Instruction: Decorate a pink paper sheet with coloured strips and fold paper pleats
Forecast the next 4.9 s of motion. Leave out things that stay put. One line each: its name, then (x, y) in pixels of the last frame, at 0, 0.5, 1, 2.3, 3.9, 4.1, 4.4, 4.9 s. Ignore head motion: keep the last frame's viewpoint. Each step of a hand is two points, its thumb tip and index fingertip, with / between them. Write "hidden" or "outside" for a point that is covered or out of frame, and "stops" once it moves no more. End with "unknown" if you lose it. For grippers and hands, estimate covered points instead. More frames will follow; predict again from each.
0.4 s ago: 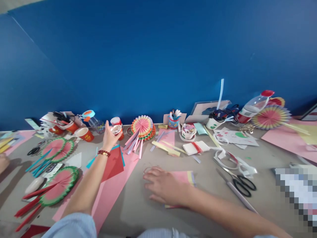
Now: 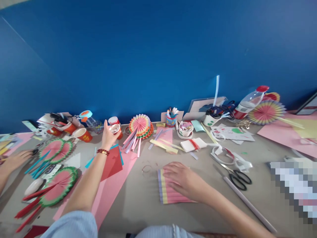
pink pleated sheet with coloured edge strips: (176, 186) (177, 185) (191, 188) (185, 185) stops
long yellow paper strips: (163, 146) (163, 146) (163, 146) (163, 146) (157, 146) (153, 156) stops
white tape roll: (243, 164) (243, 164) (243, 164) (243, 164) (207, 157) stops
left hand: (121, 131)/(106, 119) (125, 144)/(123, 138) (176, 193)/(182, 177) (172, 197)/(181, 193) (162, 163)/(164, 158) (161, 153)/(162, 158) (161, 154)/(163, 154) (151, 149)/(154, 151)
right hand: (169, 182)/(163, 177) (184, 179)/(176, 167) (199, 180)/(188, 171) (191, 176)/(184, 169) (175, 152)/(173, 152) (173, 160)/(168, 155) (168, 161)/(167, 152) (168, 155)/(170, 154)

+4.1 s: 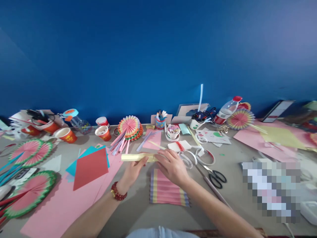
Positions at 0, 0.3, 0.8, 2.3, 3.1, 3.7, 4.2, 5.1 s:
long yellow paper strips: (140, 157) (140, 158) (140, 156) (135, 147) (146, 138) (146, 144) stops
small yellow paper square: (150, 127) (150, 127) (150, 127) hidden (148, 149) (142, 161) (133, 172) (133, 173)
left hand: (147, 155)/(148, 159) (147, 156)/(149, 156) (138, 151)/(141, 153) (124, 149)/(129, 147) (143, 145)/(143, 142) (138, 155)/(136, 160) (130, 169)/(130, 166) (127, 184)/(137, 179)
right hand: (159, 162)/(154, 156) (154, 163)/(153, 154) (154, 157)/(156, 156) (147, 131)/(147, 128) (151, 154)/(150, 146) (145, 155)/(147, 159) (137, 169)/(139, 168) (137, 176)/(138, 172)

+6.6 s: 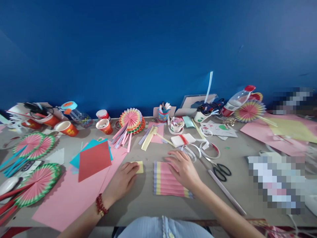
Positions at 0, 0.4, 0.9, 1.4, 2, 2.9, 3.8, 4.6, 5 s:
pink pleated sheet with coloured edge strips: (171, 179) (171, 179) (171, 179) (172, 189) (168, 198) (168, 191) (163, 183) (162, 186) (161, 185)
left hand: (136, 175)/(142, 169) (137, 167)/(140, 167) (145, 170)/(149, 166) (162, 174)/(166, 168) (157, 182)/(160, 184) (163, 196)/(162, 194) (149, 184)/(151, 188) (149, 186)/(150, 188) (147, 182)/(147, 186)
right hand: (171, 164)/(166, 161) (172, 152)/(168, 151) (180, 163)/(175, 158) (184, 176)/(177, 166) (182, 192)/(177, 184) (175, 192)/(172, 189) (176, 184)/(174, 186) (175, 188)/(175, 190) (173, 185)/(175, 188)

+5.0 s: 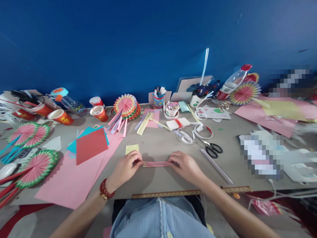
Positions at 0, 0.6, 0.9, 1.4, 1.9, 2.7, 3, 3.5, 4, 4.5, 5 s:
left hand: (142, 160)/(142, 165) (143, 162)/(141, 166) (143, 162)/(142, 166) (142, 162)/(142, 165) (143, 162)/(142, 165) (144, 162)/(141, 165) (144, 162)/(141, 165) (143, 161)/(141, 165) (141, 167)/(158, 165) (150, 182)/(156, 164) (162, 197)/(163, 165)
right hand: (167, 162)/(169, 165) (167, 162)/(169, 165) (167, 162)/(170, 164) (170, 161)/(174, 163) (170, 162)/(174, 164) (170, 162)/(174, 163) (170, 162)/(174, 164) (170, 162)/(175, 163) (171, 164)/(160, 165) stops

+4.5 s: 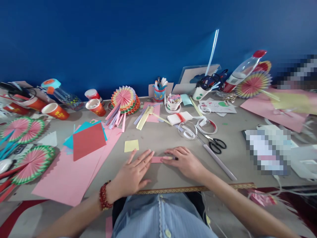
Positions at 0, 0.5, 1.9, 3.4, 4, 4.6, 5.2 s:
pink pleated sheet with coloured edge strips: (158, 159) (159, 159) (158, 160) (162, 163) (158, 170) (156, 170) (155, 170)
left hand: (151, 178)/(157, 160) (163, 193)/(164, 161) (149, 187)/(150, 161) (155, 165)/(157, 162) (144, 172)/(148, 172) (144, 168)/(145, 170) (141, 165)/(143, 168)
right hand: (173, 162)/(162, 160) (173, 162)/(162, 159) (174, 168)/(166, 160) (170, 162)/(169, 163) (172, 177)/(168, 178) (171, 173)/(169, 176) (167, 171)/(169, 174)

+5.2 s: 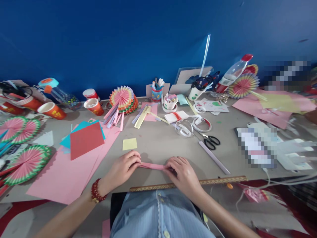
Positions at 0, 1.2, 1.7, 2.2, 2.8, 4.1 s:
left hand: (139, 162)/(141, 165) (135, 163)/(136, 164) (135, 162)/(136, 164) (135, 162)/(136, 160) (134, 163)/(139, 163) (153, 188)/(156, 166)
right hand: (165, 167)/(166, 170) (166, 166)/(167, 169) (167, 165)/(167, 169) (167, 165)/(167, 168) (167, 166)/(168, 169) (163, 171)/(155, 168)

